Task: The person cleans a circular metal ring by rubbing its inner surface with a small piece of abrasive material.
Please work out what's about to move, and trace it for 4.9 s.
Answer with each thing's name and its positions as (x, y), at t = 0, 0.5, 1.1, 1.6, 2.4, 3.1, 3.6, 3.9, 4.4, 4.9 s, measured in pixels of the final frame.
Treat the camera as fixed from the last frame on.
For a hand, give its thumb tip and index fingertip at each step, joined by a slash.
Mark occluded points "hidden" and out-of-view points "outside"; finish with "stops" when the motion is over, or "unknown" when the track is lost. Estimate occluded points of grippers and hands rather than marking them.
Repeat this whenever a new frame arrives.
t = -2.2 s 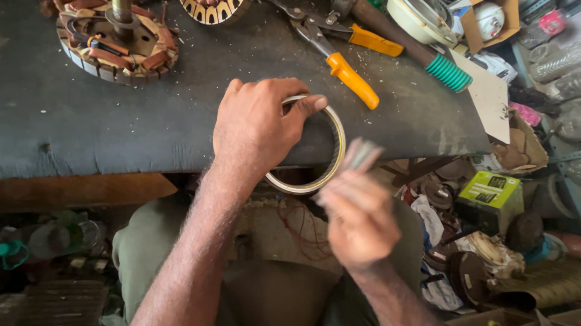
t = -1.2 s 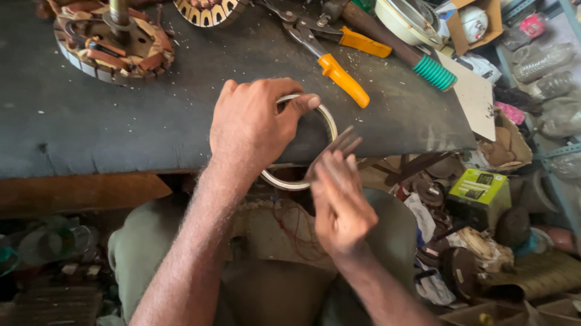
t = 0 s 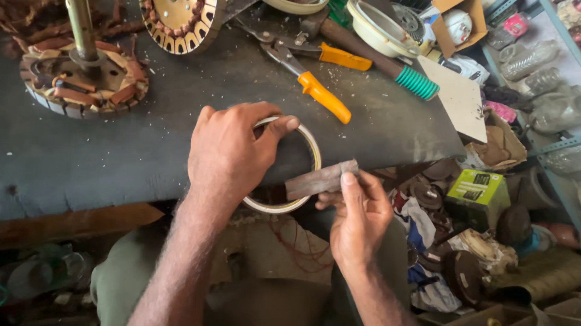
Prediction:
folded piece of brown sandpaper: (320, 180) (322, 189) (310, 212) (315, 192) (310, 186) (310, 182) (311, 182) (304, 193) (298, 197) (288, 193)
right hand: (350, 182)/(346, 173) (346, 191)/(359, 173) (308, 215)/(318, 190) (314, 203)/(308, 198) (301, 213)/(301, 199) (304, 209)/(307, 196) (296, 210)/(299, 201) (292, 212)/(293, 208) (282, 215)/(286, 211) (270, 215)/(272, 212)

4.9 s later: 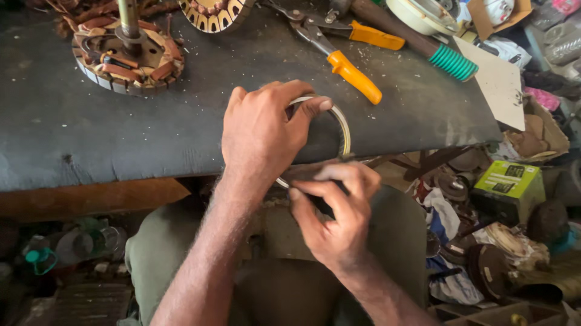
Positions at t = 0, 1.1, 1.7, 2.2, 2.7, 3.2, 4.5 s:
folded piece of brown sandpaper: (314, 170) (336, 168) (345, 162) (348, 165) (334, 173) (340, 170) (351, 166)
right hand: (296, 192)/(298, 188) (317, 188)/(323, 182) (321, 186)/(327, 179) (326, 186)/(330, 180) (317, 195)/(320, 190) (319, 188)/(324, 185) (337, 182)/(361, 157)

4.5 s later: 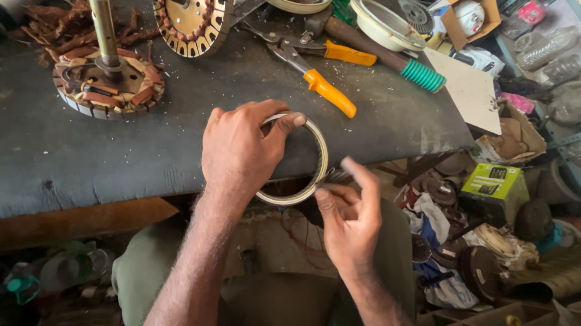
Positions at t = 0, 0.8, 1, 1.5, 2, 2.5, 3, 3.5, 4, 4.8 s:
folded piece of brown sandpaper: (334, 177) (327, 192) (319, 200) (319, 182) (322, 195) (324, 179) (318, 192) (329, 198) (327, 164) (331, 162)
right hand: (322, 193)/(343, 168) (338, 169)/(342, 167) (332, 179)/(337, 176) (327, 163)/(333, 167) (329, 153)/(334, 161) (331, 158)/(335, 163) (326, 163)/(332, 169) (337, 174)/(342, 180) (326, 138)/(331, 137) (329, 137)/(332, 140)

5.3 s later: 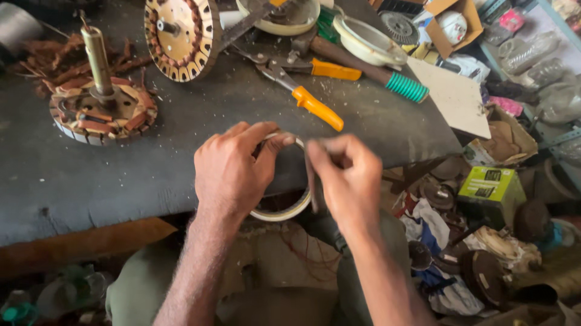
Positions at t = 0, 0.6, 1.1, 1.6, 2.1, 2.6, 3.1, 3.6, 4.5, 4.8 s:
metal ring: (272, 177) (273, 175) (274, 176) (276, 176) (276, 176) (277, 177) (276, 175) (275, 175) (275, 171) (269, 157)
folded piece of brown sandpaper: (313, 178) (315, 171) (315, 191) (315, 205) (312, 212) (311, 205) (311, 210) (286, 230) (283, 237) (330, 164)
left hand: (286, 137)/(273, 129) (287, 137)/(273, 129) (288, 136)/(273, 129) (286, 139)/(274, 130) (286, 140)/(275, 130) (284, 141)/(275, 132) (277, 138)/(273, 127) (283, 137)/(272, 128) (282, 132)/(269, 124) (271, 113)/(253, 112)
right hand: (311, 146)/(315, 150) (315, 147)/(317, 152) (318, 156)/(320, 159) (320, 179)/(327, 181) (315, 187)/(325, 195) (312, 190)/(323, 196) (309, 191)/(322, 198) (291, 201)/(306, 209) (287, 222)/(296, 224) (338, 149)/(347, 151)

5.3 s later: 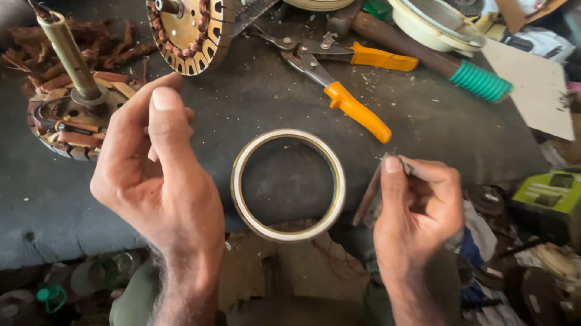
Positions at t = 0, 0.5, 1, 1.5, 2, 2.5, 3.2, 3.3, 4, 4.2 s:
metal ring: (288, 186) (288, 186) (288, 186) (288, 186) (288, 186) (278, 194) (255, 193) (257, 191) (271, 191) (272, 195)
folded piece of brown sandpaper: (370, 193) (369, 194) (387, 260) (333, 266) (355, 248) (344, 286) (243, 253) (242, 239) (255, 259) (271, 272)
left hand: (162, 101)/(174, 84) (133, 142)/(166, 96) (236, 323)/(256, 227) outside/(332, 299) (237, 253)/(278, 238) (228, 255)/(264, 229) (218, 255)/(251, 232) (219, 252)/(252, 229) (240, 244)/(261, 223) (244, 243)/(265, 223)
right hand: (391, 169)/(403, 170) (386, 169)/(398, 175) (408, 236)/(400, 225) (345, 252)/(338, 252) (366, 222)/(362, 219) (310, 275)/(315, 266) (206, 250)/(219, 239) (208, 239)/(221, 231) (211, 256)/(228, 239) (242, 263)/(249, 256)

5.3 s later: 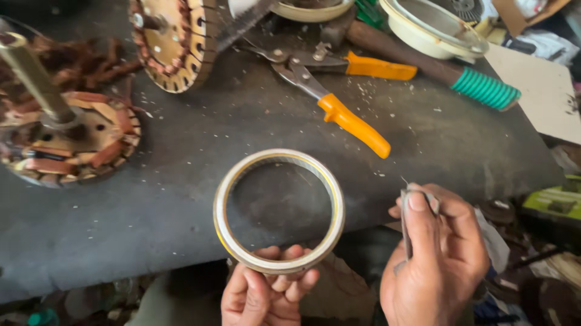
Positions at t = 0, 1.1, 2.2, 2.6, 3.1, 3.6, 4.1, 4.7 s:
metal ring: (279, 210) (303, 230) (303, 230) (303, 230) (334, 233) (293, 222) (308, 240) (297, 224)
folded piece of brown sandpaper: (410, 220) outside hidden hidden hidden (450, 282) (374, 190) (359, 176)
left hand: (249, 276)/(272, 251) outside/(320, 321) (325, 307)/(245, 194) (308, 309)/(289, 252) (306, 252)/(275, 209) (289, 184)/(263, 167) (370, 279)/(296, 153) (350, 268)/(295, 144)
right hand: (414, 203)/(422, 197) (330, 311)/(323, 305) (268, 293)/(265, 289) (281, 294)/(277, 289) (277, 292)/(275, 283) (435, 268)/(438, 259) (356, 198)/(353, 190) (342, 185)/(345, 183)

